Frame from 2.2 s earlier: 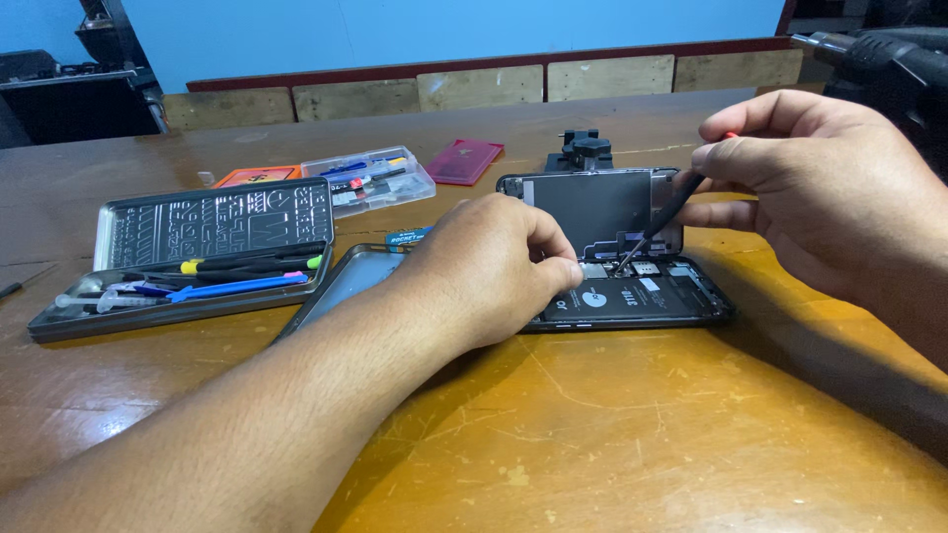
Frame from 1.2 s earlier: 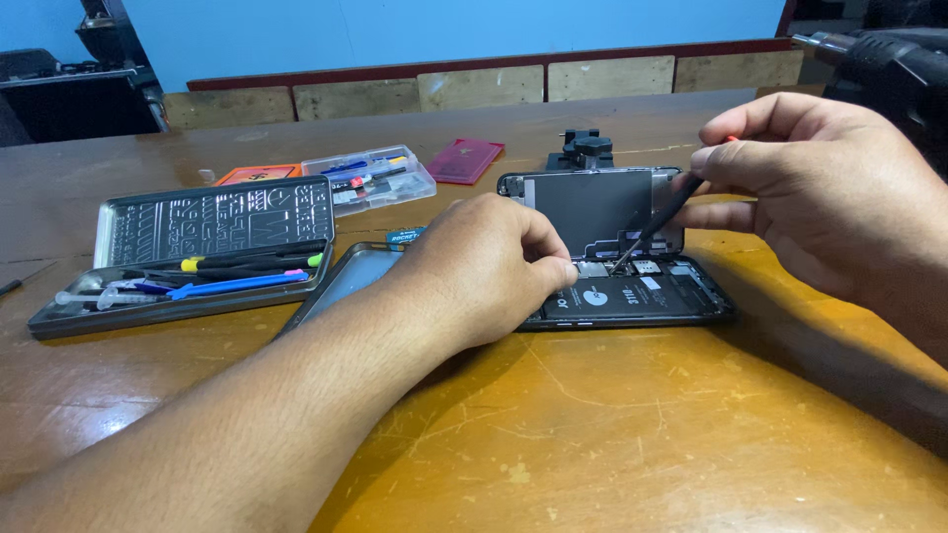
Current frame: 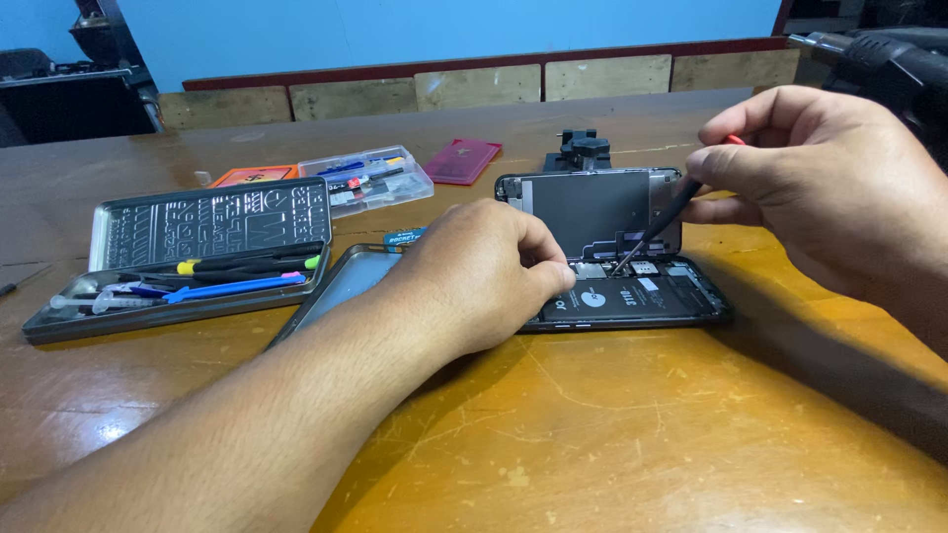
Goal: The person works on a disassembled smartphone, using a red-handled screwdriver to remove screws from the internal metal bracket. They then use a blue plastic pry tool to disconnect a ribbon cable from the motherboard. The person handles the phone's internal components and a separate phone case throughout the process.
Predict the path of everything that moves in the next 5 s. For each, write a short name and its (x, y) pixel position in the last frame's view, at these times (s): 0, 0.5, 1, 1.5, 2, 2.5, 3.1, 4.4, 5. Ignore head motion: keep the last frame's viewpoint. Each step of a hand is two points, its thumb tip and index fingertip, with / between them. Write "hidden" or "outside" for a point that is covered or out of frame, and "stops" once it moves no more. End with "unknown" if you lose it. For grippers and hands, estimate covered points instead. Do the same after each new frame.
red-capped black screwdriver: (675, 206) (685, 201) (680, 173) (684, 183) (679, 181) (679, 214) (673, 208) (641, 186) (630, 185)
left hand: (575, 278)/(553, 288) (576, 275)/(550, 284) (640, 245)/(615, 250) (622, 256)/(601, 255) (615, 258)/(594, 264) unknown
right hand: (706, 151)/(708, 146) (697, 160)/(724, 165) (718, 109)/(718, 129) (703, 148)/(691, 162) (698, 169)/(690, 168) (692, 199)/(689, 198) (679, 192)/(686, 188) (614, 202)/(629, 186) (616, 201)/(623, 189)

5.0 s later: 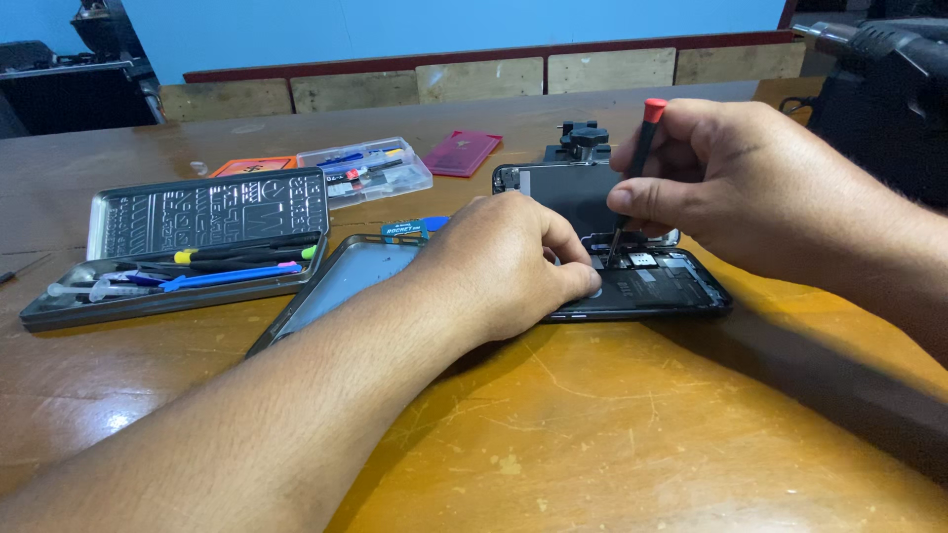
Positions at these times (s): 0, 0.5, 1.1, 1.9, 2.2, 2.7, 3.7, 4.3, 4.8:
right hand: (619, 194)/(626, 181) (625, 191)/(624, 106) (623, 159)/(618, 111) (637, 142)/(620, 72) (632, 148)/(618, 82) (649, 144)/(635, 91) (655, 144)/(649, 101) stops

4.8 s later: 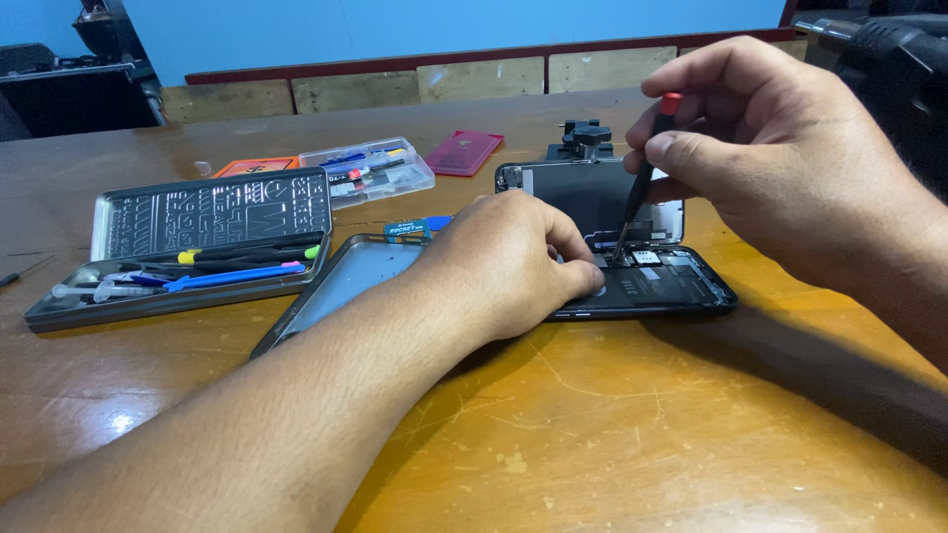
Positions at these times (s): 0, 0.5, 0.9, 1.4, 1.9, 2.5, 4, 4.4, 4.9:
red-capped black screwdriver: (644, 178) (645, 156) (636, 144) (608, 164) (633, 150) (750, 139) (704, 222) (718, 228) hidden
left hand: (604, 284)/(584, 279) (596, 270)/(575, 264) (578, 238)/(555, 249) (402, 261)/(396, 258) (396, 245)/(390, 246) (567, 249)/(562, 248) (577, 276)/(559, 284) stops
right hand: (661, 141)/(654, 95) (680, 101)/(683, 66) (674, 97)/(690, 69) (653, 123)/(667, 96) (678, 102)/(694, 80) (783, 113)/(783, 117) (721, 223)/(723, 217) (706, 148)/(711, 134) (662, 179)/(660, 172)

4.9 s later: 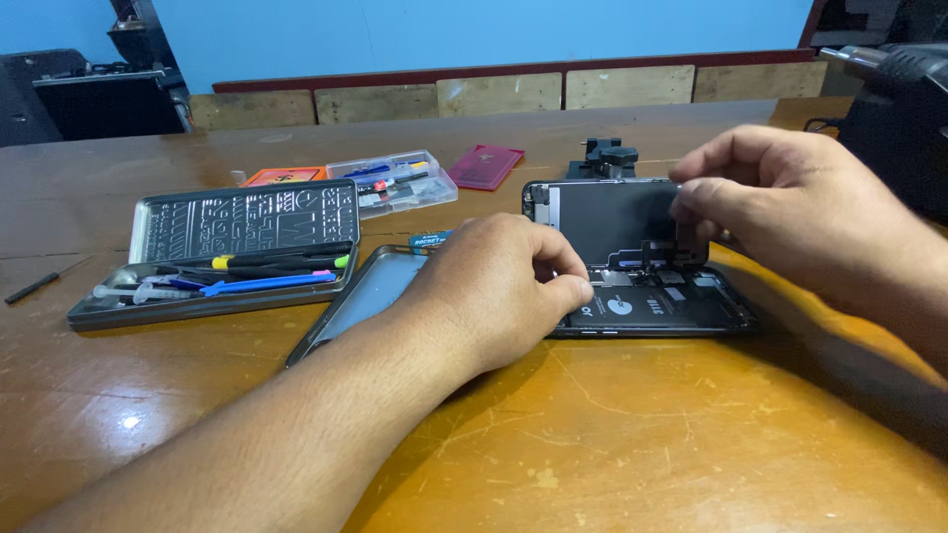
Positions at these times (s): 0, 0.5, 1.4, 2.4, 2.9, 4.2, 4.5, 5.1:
left hand: (595, 291)/(575, 296) (598, 296)/(578, 299) (599, 297)/(579, 304) (601, 298)/(581, 303) (603, 301)/(581, 304) (605, 296)/(581, 303) (606, 290)/(583, 296) (165, 247)/(124, 250)
right hand: (681, 195)/(678, 188) (690, 266)/(686, 263) (677, 280)/(669, 289) (676, 282)/(669, 284) (676, 293)/(667, 294) (668, 294)/(671, 293) (672, 303)/(670, 302) (641, 236)/(647, 237)

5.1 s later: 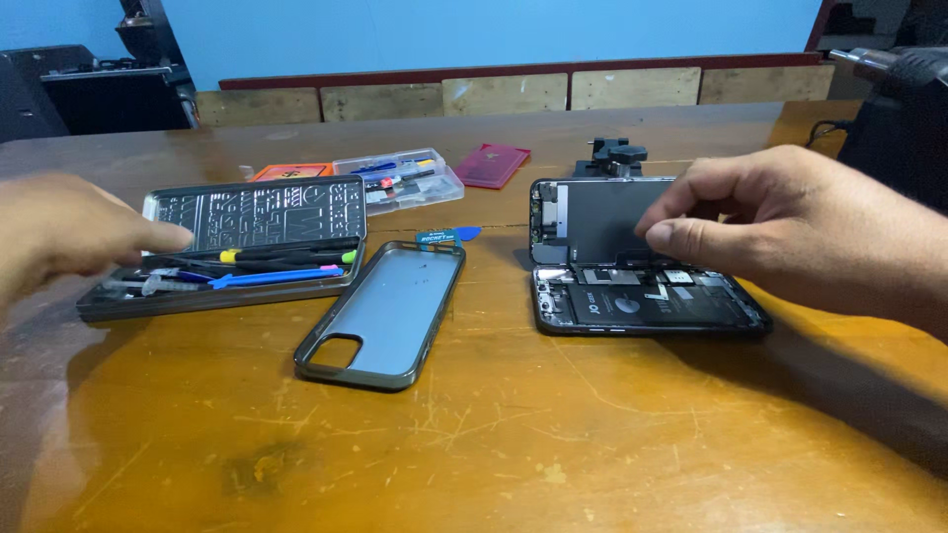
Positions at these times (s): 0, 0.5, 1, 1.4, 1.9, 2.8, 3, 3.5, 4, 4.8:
black curved tweezers: hidden (218, 265) (204, 213) (229, 178) (185, 122) (551, 154) (642, 172) (731, 237) (748, 270) (748, 262)
slim black repair tool: hidden hidden (199, 249) (227, 221) (217, 171) (272, 233) (288, 251) stops
left hand: (177, 247)/(137, 250) (190, 259)/(158, 272) (158, 152)/(150, 168) (174, 103)/(177, 127) (73, 48)/(91, 71) (458, 107)/(488, 136) (554, 136)/(574, 159) (675, 297)/(641, 283) (699, 360)/(658, 310) (701, 363)/(655, 313)
right hand: (647, 239)/(654, 240) (648, 241)/(655, 245) (650, 229)/(658, 237) (642, 234)/(650, 241) (641, 239)/(646, 245) (667, 204)/(647, 178) (695, 168)/(665, 164) (723, 235)/(730, 237) (741, 261)/(755, 272) (737, 243)/(759, 264)

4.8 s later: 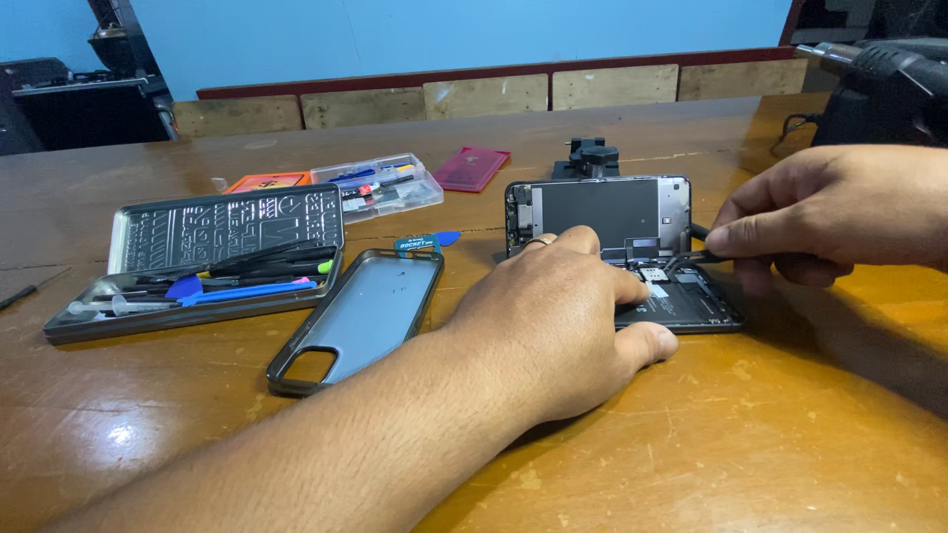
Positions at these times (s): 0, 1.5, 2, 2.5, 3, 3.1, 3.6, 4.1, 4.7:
black curved tweezers: (720, 256) (711, 256) (678, 213) (640, 197) (637, 213) (634, 208) (500, 256) (407, 311) (393, 362)
small metal bracket: (653, 274) (656, 275) (611, 217) (494, 256) (404, 286) stops
left hand: (677, 354)/(633, 307) (678, 357)/(641, 308) (617, 242)/(587, 248) (387, 256)/(379, 256) (370, 285)/(360, 272) (374, 277)/(368, 250) (431, 277)/(358, 215) (311, 272)/(311, 256) (320, 295)/(292, 297)
right hand: (709, 238)/(730, 258) (686, 247)/(717, 270) (652, 189)/(678, 227) (614, 174)/(638, 221) (611, 185)/(623, 227) (606, 187)/(615, 222) (482, 256)/(465, 237) (367, 365)/(398, 323) (358, 424)/(393, 380)

